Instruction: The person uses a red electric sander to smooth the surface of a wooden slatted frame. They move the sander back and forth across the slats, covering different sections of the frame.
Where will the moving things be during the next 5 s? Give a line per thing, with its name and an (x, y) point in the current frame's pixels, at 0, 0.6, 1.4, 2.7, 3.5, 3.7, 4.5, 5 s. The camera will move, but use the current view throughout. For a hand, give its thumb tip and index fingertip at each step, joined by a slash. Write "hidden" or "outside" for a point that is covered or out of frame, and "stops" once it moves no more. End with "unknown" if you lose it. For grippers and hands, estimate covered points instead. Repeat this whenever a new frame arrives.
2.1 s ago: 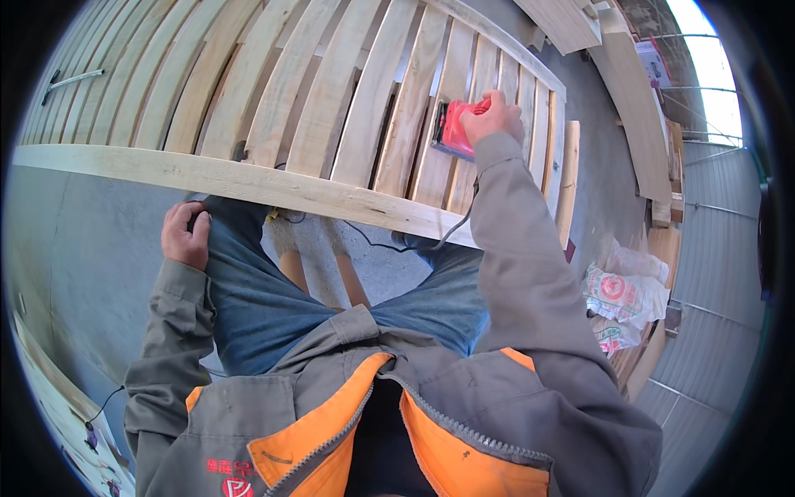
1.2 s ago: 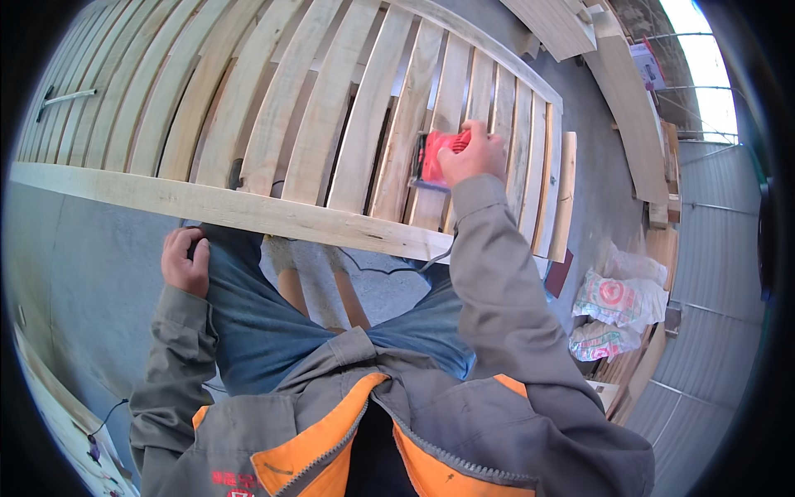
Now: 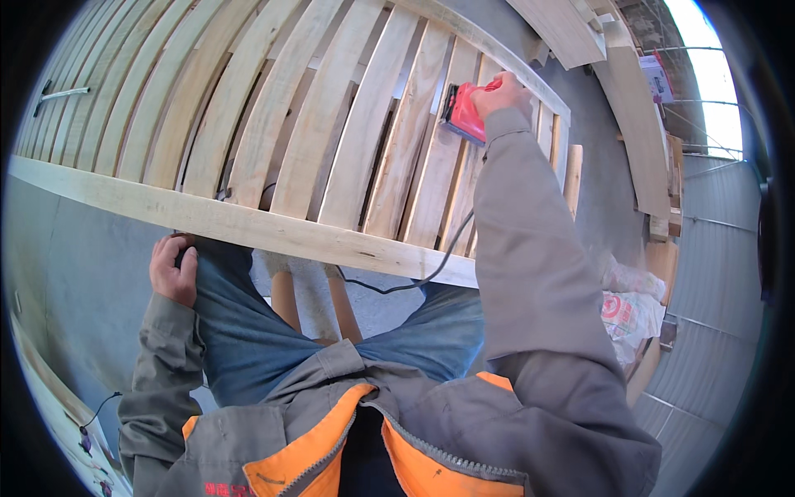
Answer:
red electric sander: (468, 111) (441, 182) (451, 153) (470, 75) (454, 172) (428, 197) (449, 152) (456, 105)
right hand: (477, 92)/(498, 79) (451, 173)/(471, 149) (464, 138)/(481, 122) (473, 53)/(493, 45) (462, 160)/(480, 142) (437, 190)/(456, 167) (463, 135)/(479, 121) (471, 88)/(485, 78)

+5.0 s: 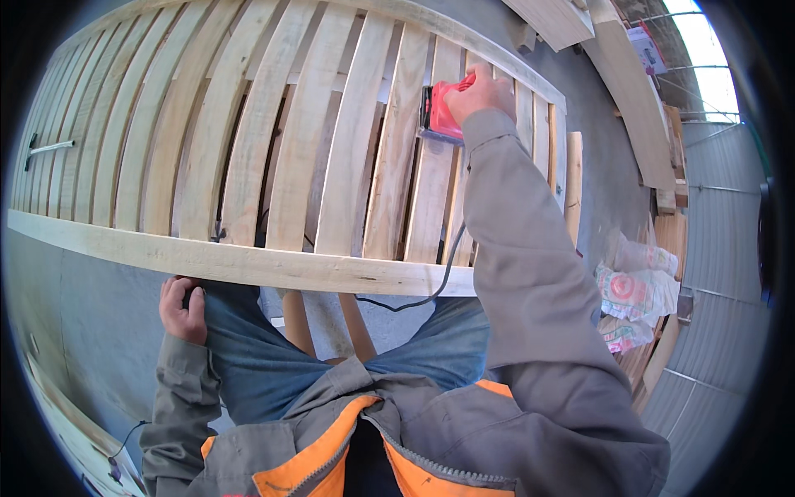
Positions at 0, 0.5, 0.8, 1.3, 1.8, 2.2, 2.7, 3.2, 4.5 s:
red electric sander: (443, 109) (458, 89) (452, 100) (441, 163) (435, 209) (451, 199) (465, 136) (460, 91) (413, 207)
left hand: (196, 290)/(195, 284) (194, 293)/(193, 286) (195, 291)/(194, 283) (196, 285)/(194, 279) (197, 285)/(194, 279) (197, 285)/(194, 278) (196, 288)/(194, 281) (196, 291)/(195, 287) (335, 277)/(343, 238)
right hand: (457, 90)/(471, 77) (464, 64)/(483, 54) (453, 74)/(475, 66) (451, 144)/(468, 129) (448, 198)/(462, 177) (462, 189)/(481, 166) (476, 119)/(493, 102) (467, 68)/(482, 55) (409, 216)/(438, 174)

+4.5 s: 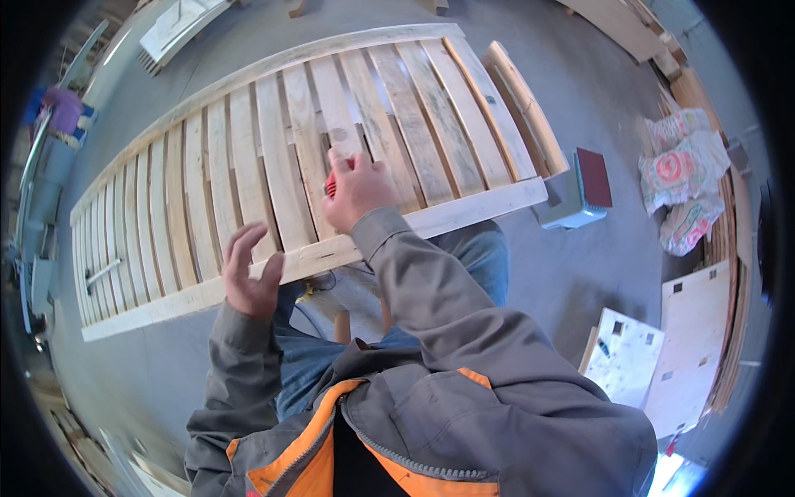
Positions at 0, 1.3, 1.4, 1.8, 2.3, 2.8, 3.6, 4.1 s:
red electric sander: (333, 188) (374, 177) (375, 175) (379, 187) (381, 190) (378, 191) (382, 185) (383, 192)
left hand: (278, 258)/(266, 227) (359, 178)/(357, 149) (358, 174)/(356, 147) (365, 195)/(362, 163) (366, 196)/(363, 166) (366, 195)/(363, 164) (376, 194)/(371, 163) (373, 200)/(368, 169)
right hand: (333, 195)/(338, 154) (311, 177)/(315, 167) (309, 174)/(314, 163) (315, 188)/(318, 173) (315, 190)/(320, 174) (314, 190)/(317, 176) (319, 186)/(323, 171) (317, 193)/(321, 177)

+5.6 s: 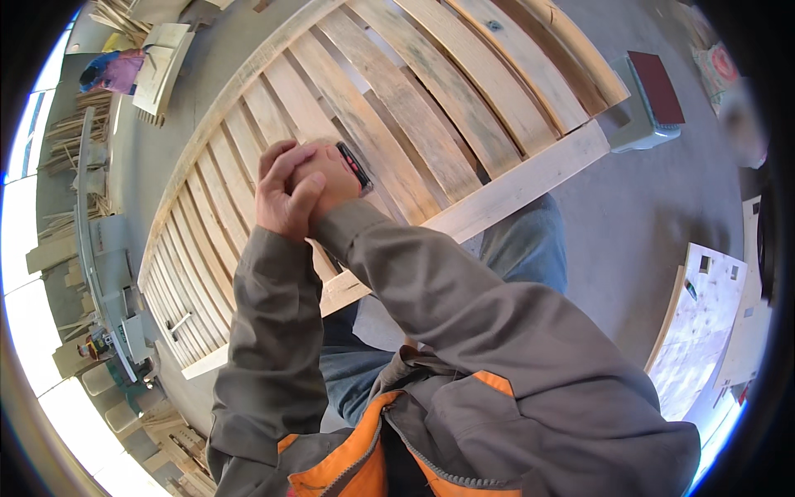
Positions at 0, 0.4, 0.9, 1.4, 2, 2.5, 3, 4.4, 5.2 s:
red electric sander: (352, 168) (373, 188) (349, 164) (339, 130) (386, 208) (364, 169) (338, 126) (291, 64) (327, 131)
left hand: (316, 182)/(309, 149) (346, 215)/(333, 175) (316, 178)/(310, 147) (301, 138)/(299, 111) (365, 232)/(352, 194) (337, 179)/(328, 146) (303, 124)/(299, 103) (248, 46)/(254, 39) (293, 138)/(290, 118)
right hand: (284, 193)/(285, 174) (305, 219)/(306, 194) (283, 186)/(284, 173) (273, 152)/(276, 135) (328, 235)/(326, 211) (297, 195)/(297, 176) (271, 150)/(273, 130) (230, 70)/(241, 53) (267, 160)/(270, 141)

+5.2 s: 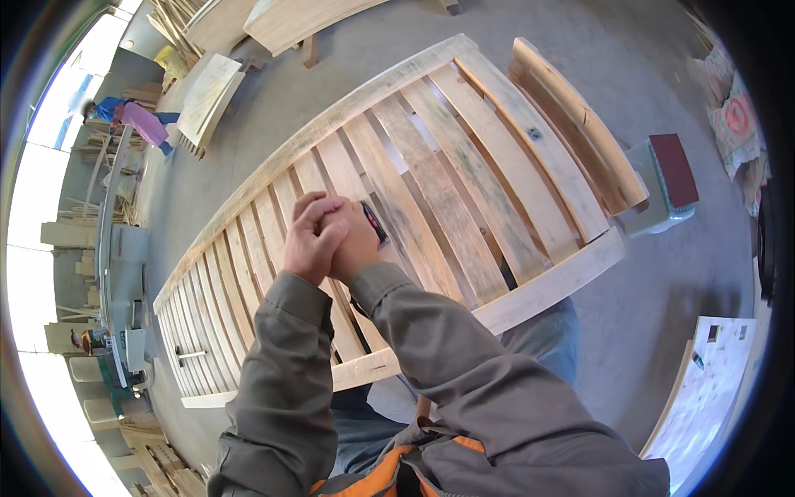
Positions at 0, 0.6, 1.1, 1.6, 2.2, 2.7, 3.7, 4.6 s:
red electric sander: (373, 225) hidden hidden hidden (321, 162) (338, 172) hidden hidden
left hand: (343, 230)/(340, 207) (393, 299)/(383, 265) (360, 223)/(356, 198) (343, 162)/(341, 148) (327, 115)/(329, 112) (332, 113)/(331, 112) (391, 237)/(385, 218) (408, 308)/(402, 276)
right hand: (314, 241)/(318, 223) (355, 303)/(354, 282) (327, 238)/(328, 223) (309, 183)/(316, 167) (292, 135)/(296, 123) (298, 140)/(298, 130) (356, 252)/(349, 228) unknown

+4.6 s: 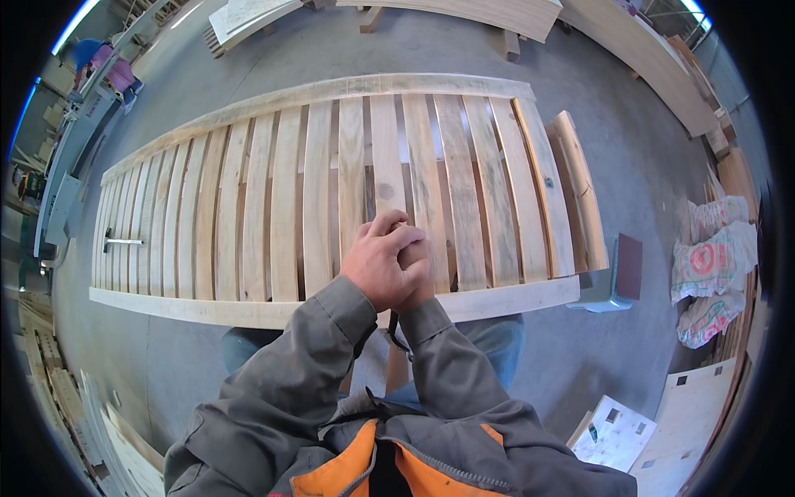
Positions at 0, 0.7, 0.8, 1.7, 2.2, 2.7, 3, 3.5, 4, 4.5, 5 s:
red electric sander: hidden hidden hidden (380, 114) (385, 142) hidden hidden hidden hidden hidden hidden
left hand: (417, 263)/(420, 234) (407, 138)/(406, 126) (409, 127)/(406, 116) (403, 67)/(401, 68) (407, 97)/(405, 91) (414, 196)/(415, 176) (421, 249)/(421, 223) (424, 287)/(417, 238) (416, 201)/(412, 164) (406, 127)/(404, 105) (400, 85)/(398, 73)

